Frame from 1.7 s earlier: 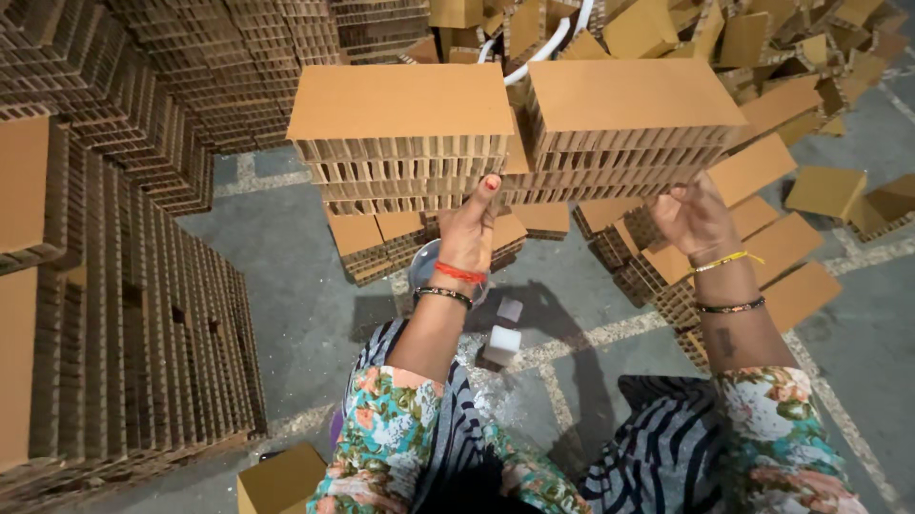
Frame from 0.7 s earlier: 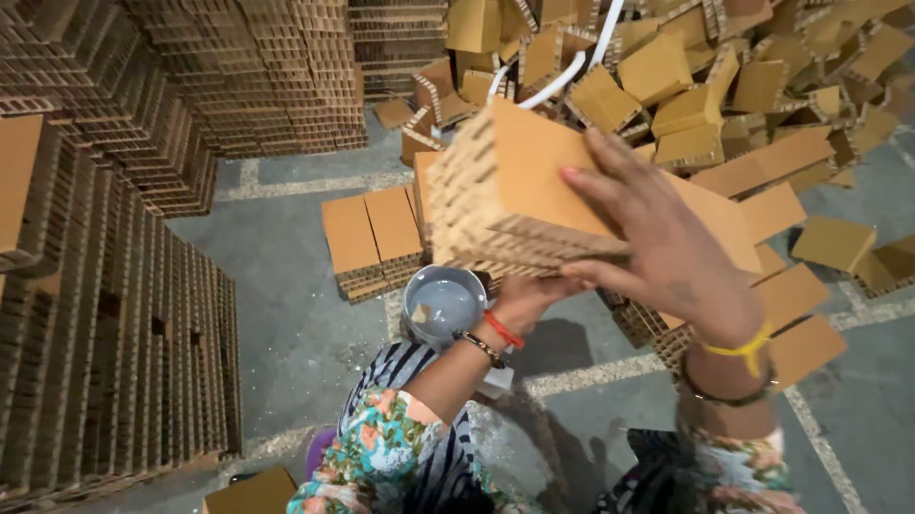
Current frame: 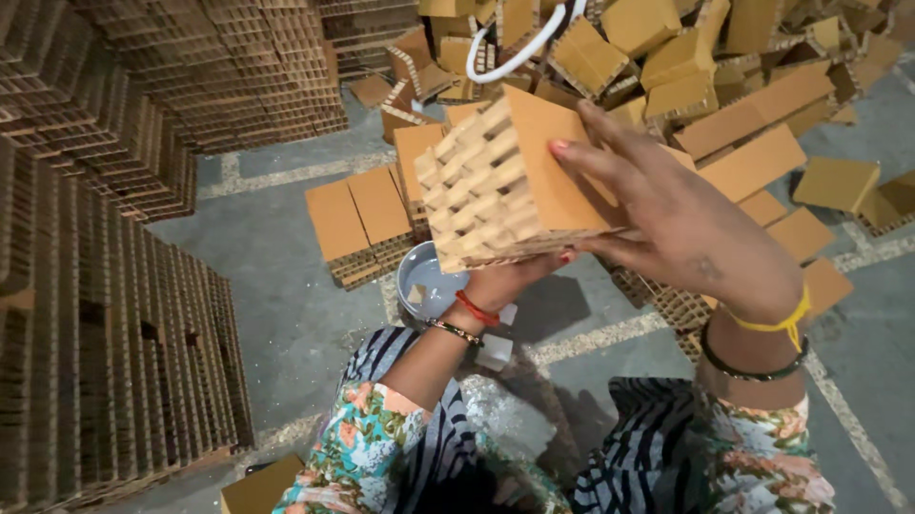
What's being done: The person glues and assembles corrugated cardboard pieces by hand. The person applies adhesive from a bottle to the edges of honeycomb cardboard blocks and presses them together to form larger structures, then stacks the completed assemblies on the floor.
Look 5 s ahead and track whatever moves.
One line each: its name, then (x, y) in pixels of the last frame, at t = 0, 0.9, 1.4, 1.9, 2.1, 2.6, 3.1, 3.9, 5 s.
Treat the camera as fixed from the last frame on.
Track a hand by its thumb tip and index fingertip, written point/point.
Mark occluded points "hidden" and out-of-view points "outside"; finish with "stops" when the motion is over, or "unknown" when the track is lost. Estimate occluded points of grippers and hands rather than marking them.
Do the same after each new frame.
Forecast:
layered honeycomb cardboard assembly: (529, 183) (514, 181) (492, 142) (429, 133) (402, 141) (435, 155) (443, 159) (465, 138) (496, 123)
left hand: (565, 262)/(555, 223) (551, 252)/(541, 223) (415, 202)/(432, 182) (417, 200)/(423, 174) (461, 210)/(451, 177) (516, 247)/(506, 210) (515, 241)/(506, 217) (502, 202)/(496, 181) (456, 228)/(351, 137)
right hand: (582, 249)/(558, 146) (561, 236)/(527, 140) (743, 225)/(792, 68) (637, 214)/(687, 46) (621, 231)/(643, 67) (590, 254)/(571, 137) (579, 252)/(560, 144) (590, 220)/(581, 148) (613, 183)/(597, 142)

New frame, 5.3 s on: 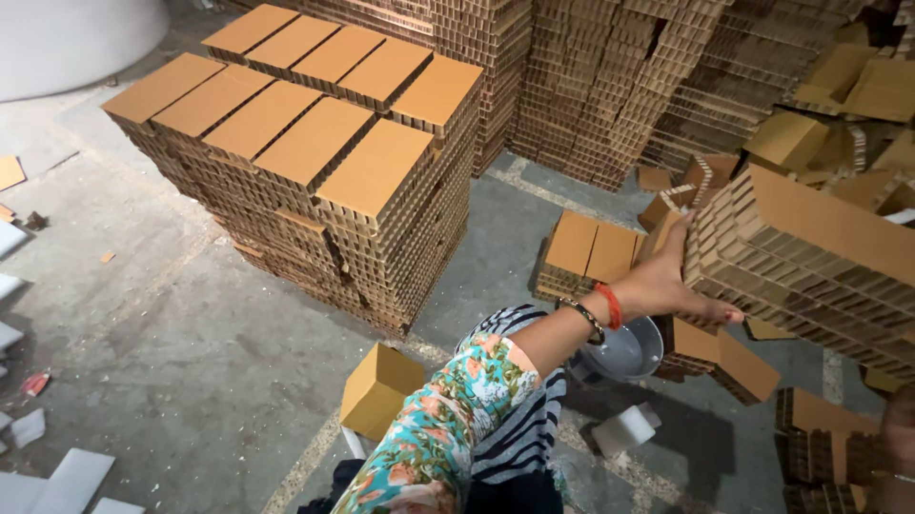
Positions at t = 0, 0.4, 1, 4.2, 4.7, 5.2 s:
layered honeycomb cardboard assembly: (815, 264) (814, 288) (808, 294) (195, 30) hidden hidden
white foam block: (623, 431) (623, 431) (623, 431) (623, 431) (623, 431) (643, 417)
left hand: (734, 321)/(689, 211) (717, 334)/(691, 238) (704, 350)/(680, 236) (195, 108)/(100, 73) (257, 172)/(208, 152) (560, 271)/(586, 254)
right hand: (912, 387)/outside outside (911, 393)/(914, 343) (706, 373)/(742, 339) (690, 451)/(689, 396) (622, 450)/(638, 411)

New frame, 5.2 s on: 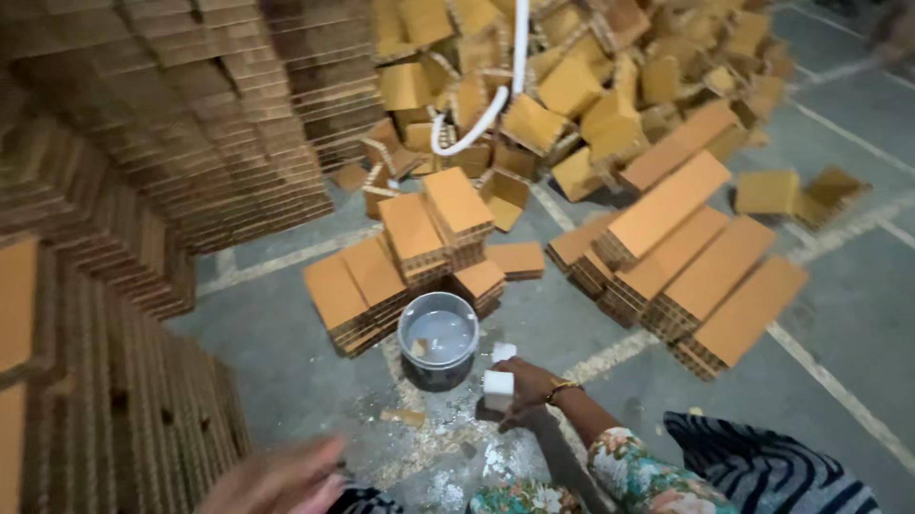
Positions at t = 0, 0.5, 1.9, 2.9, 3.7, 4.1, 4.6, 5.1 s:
white foam block: (497, 390) (556, 331) (584, 289) (512, 262) (459, 311) (430, 330) (455, 299) (469, 329)
short honeycomb cardboard block: (457, 204) (457, 204) (456, 241) (449, 293) (364, 228) (360, 225) stops
left hand: (308, 433)/(312, 401) (431, 252)/(438, 217) (426, 237)/(410, 215) (441, 351)/(408, 233) (368, 229)/(363, 219) stops
right hand: (510, 409)/(493, 371) (553, 331)/(560, 336) (598, 306)/(576, 305) (536, 282)/(503, 286) (462, 325)/(464, 297) (448, 345)/(452, 320) (450, 323)/(470, 290) (459, 347)/(464, 327)

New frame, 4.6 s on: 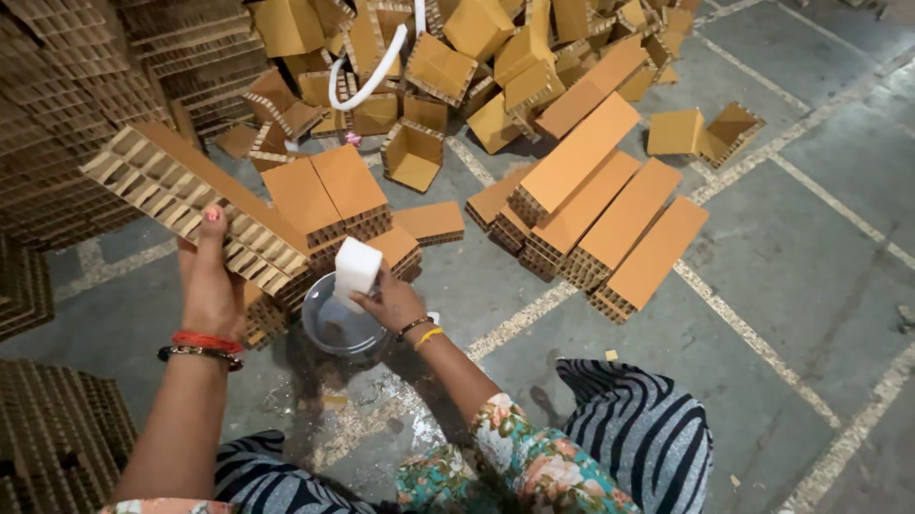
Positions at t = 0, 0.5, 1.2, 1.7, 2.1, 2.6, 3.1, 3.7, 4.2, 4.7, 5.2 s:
white foam block: (356, 271) (376, 301) (390, 296) (456, 228) (457, 242) (420, 284) (424, 304) (478, 237) (410, 301) (480, 248) (414, 306)
short honeycomb cardboard block: (200, 204) (195, 199) (196, 206) (261, 225) (329, 252) (305, 258) (313, 269) (337, 281) (272, 243) (336, 278) (286, 243)
left hand: (215, 213)/(201, 192) (209, 212)/(207, 191) (199, 223)/(204, 207) (229, 228)/(264, 214) (329, 260)/(337, 240) (300, 248)/(321, 252) (304, 251)/(329, 255) (331, 268)/(350, 268) (257, 235)/(288, 235) (326, 265)/(346, 266) (277, 232)/(303, 239)
right hand: (352, 298)/(374, 260) (368, 321)/(372, 300) (390, 324)/(395, 309) (411, 261)/(416, 242) (391, 250)/(411, 224) (357, 310)/(368, 274) (362, 307)/(368, 277) (416, 245)/(430, 226) (364, 326)/(371, 299) (416, 249)/(439, 225) (360, 320)/(368, 289)

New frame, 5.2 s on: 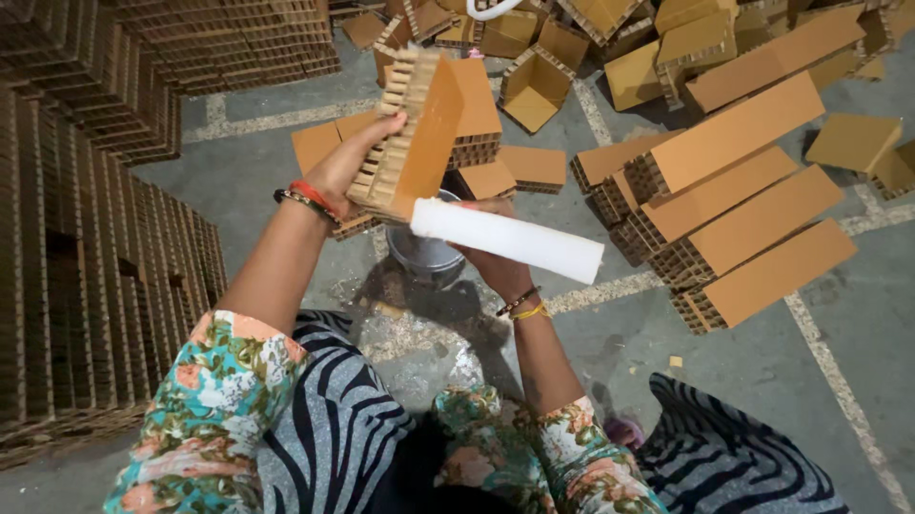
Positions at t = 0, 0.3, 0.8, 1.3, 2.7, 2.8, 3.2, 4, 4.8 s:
white foam block: (508, 240) (558, 203) (522, 232) (657, 223) (537, 221) (509, 222) (491, 223) (469, 200) (483, 213)
short honeycomb cardboard block: (409, 136) (439, 159) (428, 191) (488, 211) (558, 298) stops
short honeycomb cardboard block: (409, 94) (409, 94) (409, 94) (409, 94) (409, 94) (408, 77) (407, 79) (381, 132) (361, 44)
left hand: (403, 122)/(421, 138) (427, 138)/(446, 147) (431, 174)/(442, 183) (471, 197)/(483, 212) (400, 99)/(384, 98) (402, 108)/(386, 112) (414, 129)/(397, 130) (380, 141)/(366, 149) (364, 106)/(362, 83)
right hand: (452, 236)/(468, 209) (487, 204)/(500, 188) (462, 228)/(484, 204) (611, 198)/(619, 196) (504, 235)/(508, 230) (481, 239)/(488, 234) (463, 233)/(470, 230) (455, 220)/(469, 216) (492, 241)/(511, 217)

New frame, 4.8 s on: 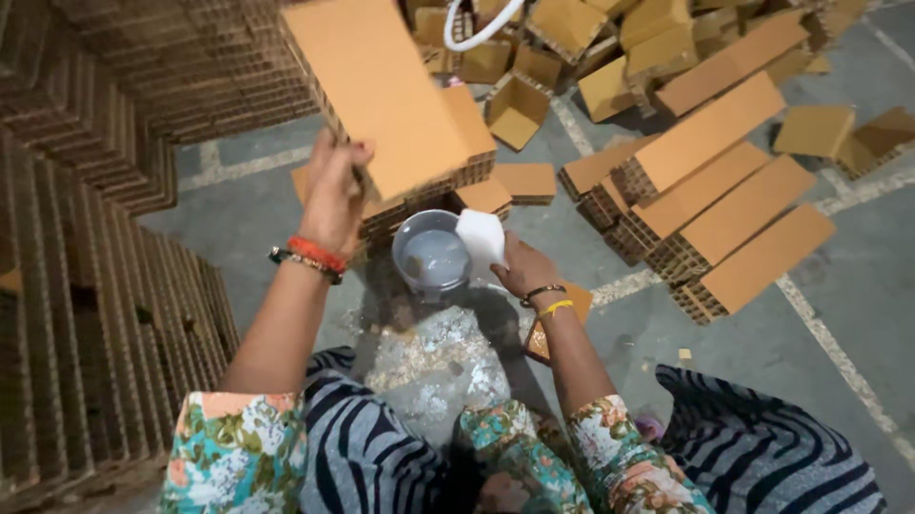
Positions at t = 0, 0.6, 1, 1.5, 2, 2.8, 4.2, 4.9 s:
white foam block: (482, 238) (557, 193) (527, 221) (528, 220) (599, 202) (506, 275) (504, 252) (561, 221)
short honeycomb cardboard block: (375, 93) (471, 187) (436, 176) (451, 170) (477, 218) (424, 180) (414, 168) (434, 223)
left hand: (363, 151)/(357, 131) (432, 193)/(437, 191) (396, 167)/(416, 174) (424, 167)/(437, 171) (479, 209)/(473, 190) (398, 158)/(422, 168) (394, 148)/(421, 162) (420, 188)/(439, 209)
right hand: (495, 264)/(509, 238) (512, 222)/(524, 201) (479, 229)/(492, 198) (480, 224)/(493, 205) (545, 193)/(566, 182) (461, 277)/(463, 250) (448, 267)/(467, 237) (503, 222)/(518, 203)

